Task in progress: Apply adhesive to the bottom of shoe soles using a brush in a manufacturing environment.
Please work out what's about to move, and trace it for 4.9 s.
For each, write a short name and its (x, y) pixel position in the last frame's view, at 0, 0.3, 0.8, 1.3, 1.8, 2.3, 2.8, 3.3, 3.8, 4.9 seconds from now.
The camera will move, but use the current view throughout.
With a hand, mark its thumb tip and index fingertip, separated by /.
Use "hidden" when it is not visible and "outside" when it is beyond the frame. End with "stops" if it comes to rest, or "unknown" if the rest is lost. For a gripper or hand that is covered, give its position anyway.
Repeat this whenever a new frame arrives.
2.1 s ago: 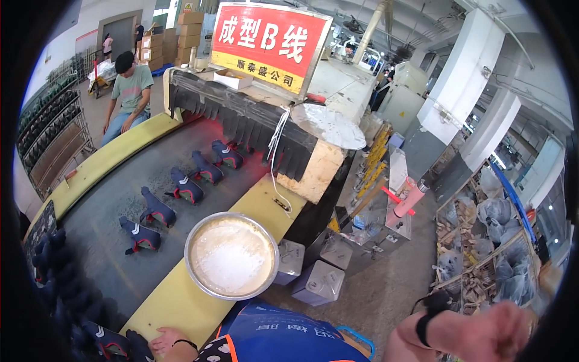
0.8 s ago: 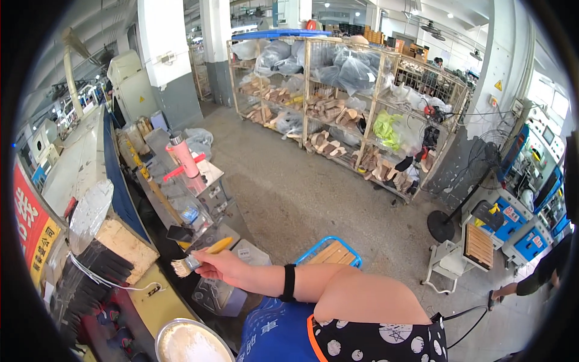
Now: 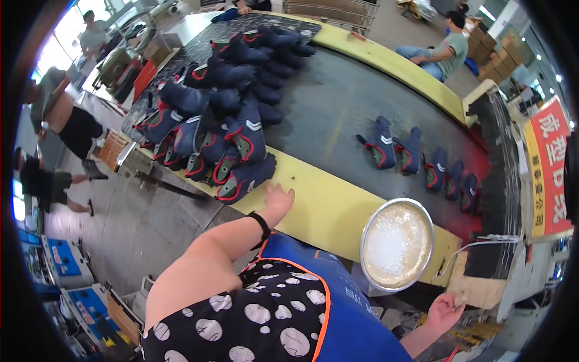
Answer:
yellow-handled glue brush: (460, 300) (461, 260) (439, 284) (412, 271) (400, 252) (413, 258) (406, 256) (417, 250) (422, 249) (412, 244)
navy shoe with red trim: (249, 131) (253, 132) (240, 134) (309, 186) (308, 191) (339, 215) (360, 227) (357, 230) (364, 225) (375, 216)
left hand: (288, 189)/(274, 185) (251, 130)/(243, 127) (254, 128)/(232, 111) (315, 189)/(312, 165) (303, 211)/(307, 178) (346, 218)/(351, 204) (377, 234)/(371, 229) (368, 228)/(368, 225) (365, 227)/(371, 215) (367, 221)/(376, 202)
right hand: (462, 301)/(458, 299) (469, 260)/(465, 259) (448, 283)/(443, 282) (416, 269)/(415, 266) (397, 247)/(400, 250) (412, 254)/(413, 257) (403, 255)/(408, 251) (412, 249)/(416, 249) (420, 242)/(419, 249) (412, 237)/(413, 247)

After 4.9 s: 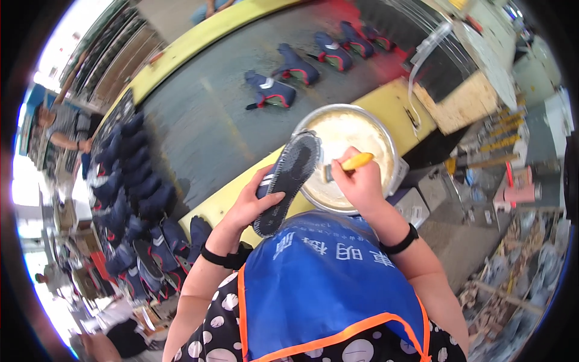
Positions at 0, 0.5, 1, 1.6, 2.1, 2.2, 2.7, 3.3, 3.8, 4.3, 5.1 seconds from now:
yellow-handled glue brush: (342, 167) (281, 155) hidden hidden (322, 67) (347, 69) (471, 172) (429, 120) (340, 118) (320, 107) (350, 119)
navy shoe with red trim: (287, 183) (266, 164) (262, 186) (264, 186) (273, 188) (266, 199) (259, 114) (272, 94) stops
navy shoe with red trim: (108, 188) (108, 188) (108, 188) (108, 188) (108, 188) (108, 188) (108, 188) (108, 188) (111, 219) (110, 222) (227, 235)
left hand: (283, 197)/(278, 168) (254, 196)/(241, 174) (269, 215)/(247, 196) (270, 221)/(247, 212) (273, 225)/(260, 216) (271, 227)/(262, 222) (270, 125)/(256, 133) (200, 149)/(188, 146) (132, 219)/(109, 214) (126, 205)/(116, 203) (221, 206)/(209, 205)
right hand: (335, 161)/(347, 167) (287, 133)/(295, 136) (275, 65)/(267, 58) (272, 59)/(264, 53) (329, 56)/(325, 50) (356, 59)/(352, 59) (481, 166)/(481, 168) (437, 124)/(438, 113) (357, 101)/(359, 108) (330, 87)/(337, 93) (369, 103)/(369, 111)

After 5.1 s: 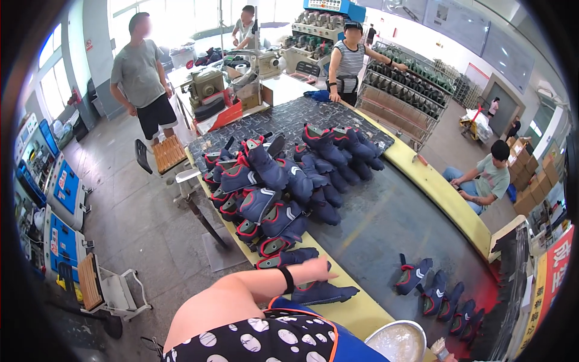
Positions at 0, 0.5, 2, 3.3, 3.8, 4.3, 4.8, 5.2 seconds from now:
yellow-handled glue brush: (441, 350) (443, 334) outside outside (412, 356) (398, 356) (422, 357) (422, 355)
navy shoe with red trim: (323, 293) (323, 293) (359, 302) (374, 341) (373, 338) (382, 332) (378, 337) (375, 336)
left hand: (335, 275)/(328, 259) (323, 260)/(325, 265) (348, 302)/(357, 291) (373, 337)/(373, 334) (367, 334)/(379, 325) (371, 333)/(383, 319) (364, 334)/(384, 322) (364, 332)/(379, 323)
right hand: (454, 354)/(447, 356) (452, 337)/(450, 338) outside outside/(408, 361) (415, 352)/(413, 355) (403, 351)/(399, 357) (424, 351)/(422, 355) (423, 349)/(421, 353)

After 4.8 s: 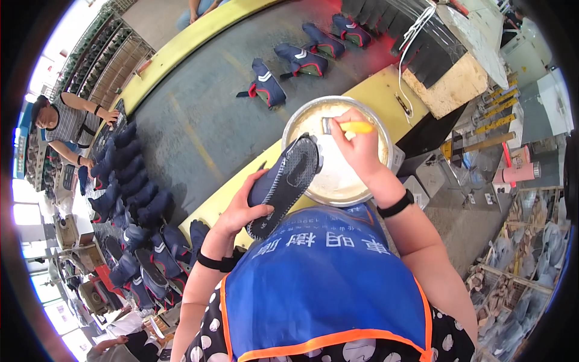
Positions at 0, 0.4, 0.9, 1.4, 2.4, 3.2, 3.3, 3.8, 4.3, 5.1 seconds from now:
yellow-handled glue brush: (340, 127) (337, 126) (326, 145) (343, 132) (284, 85) (209, 101) (224, 95) (356, 112) (345, 152) (331, 175)
navy shoe with red trim: (283, 186) (280, 190) (275, 175) (239, 139) (248, 92) stops
navy shoe with red trim: (124, 270) (124, 270) (124, 270) (124, 270) (125, 278) (145, 213) (189, 191) (230, 204) (243, 193) (294, 185)
left hand: (270, 209)/(268, 171) (267, 210)/(270, 176) (270, 197)/(260, 165) (240, 148)/(229, 141) (133, 289)/(118, 290) (125, 222)/(124, 224) (167, 201)/(169, 201) (249, 217)/(213, 207) (244, 204)/(236, 187) (284, 189)/(291, 178)
right hand: (329, 124)/(336, 128) (325, 124)/(333, 127) (315, 146)/(322, 150) (338, 129)/(342, 131) (282, 74)/(287, 78) (212, 84)/(223, 85) (232, 74)/(243, 76) (351, 105)/(353, 105) (340, 154)/(346, 151) (327, 178)/(326, 172)

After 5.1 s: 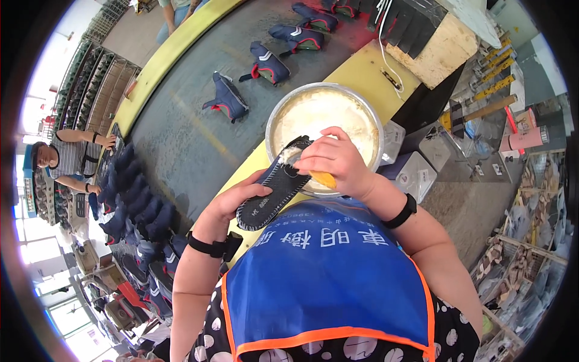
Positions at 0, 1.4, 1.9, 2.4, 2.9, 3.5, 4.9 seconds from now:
yellow-handled glue brush: (309, 170) (304, 163) (317, 120) (325, 140) (367, 129) (292, 91) (344, 130)
navy shoe with red trim: (274, 185) (266, 172) (265, 183) (230, 159) (199, 121) (217, 103) (217, 103)
navy shoe with red trim: (167, 285) (167, 285) (167, 285) (167, 285) (167, 285) (167, 285) (262, 194)
left hand: (267, 189)/(277, 175) (264, 187)/(256, 157) (262, 199)/(259, 163) (236, 171)/(231, 159) (226, 130)/(216, 123) (189, 242)/(176, 242) (250, 207)/(254, 186)
right hand: (306, 173)/(304, 168) (297, 155)/(306, 160) (307, 119)/(316, 121) (317, 140)/(322, 141) (366, 126)/(370, 130) (291, 83)/(297, 89) (334, 133)/(342, 130)

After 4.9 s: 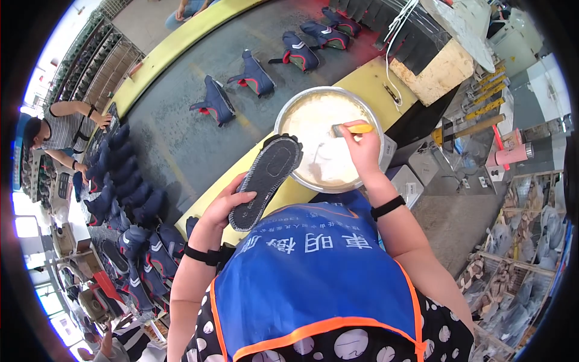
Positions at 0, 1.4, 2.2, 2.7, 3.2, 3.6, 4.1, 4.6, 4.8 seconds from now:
yellow-handled glue brush: (348, 130) (336, 133) (341, 119) (310, 148) (357, 123) (353, 122) (295, 93) (294, 100) (315, 115)
navy shoe with red trim: (266, 182) (283, 171) (284, 165) (264, 163) (203, 132) (191, 122) stops
navy shoe with red trim: (193, 226) (193, 226) (193, 226) (193, 226) (193, 226) (193, 226) (193, 226) (217, 221) (236, 197)
left hand: (253, 193)/(257, 174) (267, 190)/(269, 162) (272, 187)/(270, 153) (261, 184)/(257, 158) (212, 137)/(198, 135) (219, 149)/(207, 140) (189, 251)/(164, 252) (235, 234)/(212, 237) (244, 215)/(216, 209)
right hand: (339, 132)/(346, 130) (328, 129)/(337, 134) (334, 117)/(343, 122) (305, 145)/(315, 148) (356, 119)/(363, 122) (352, 115)/(357, 120) (291, 88)/(295, 92) (290, 93)/(296, 96) (312, 111)/(317, 112)

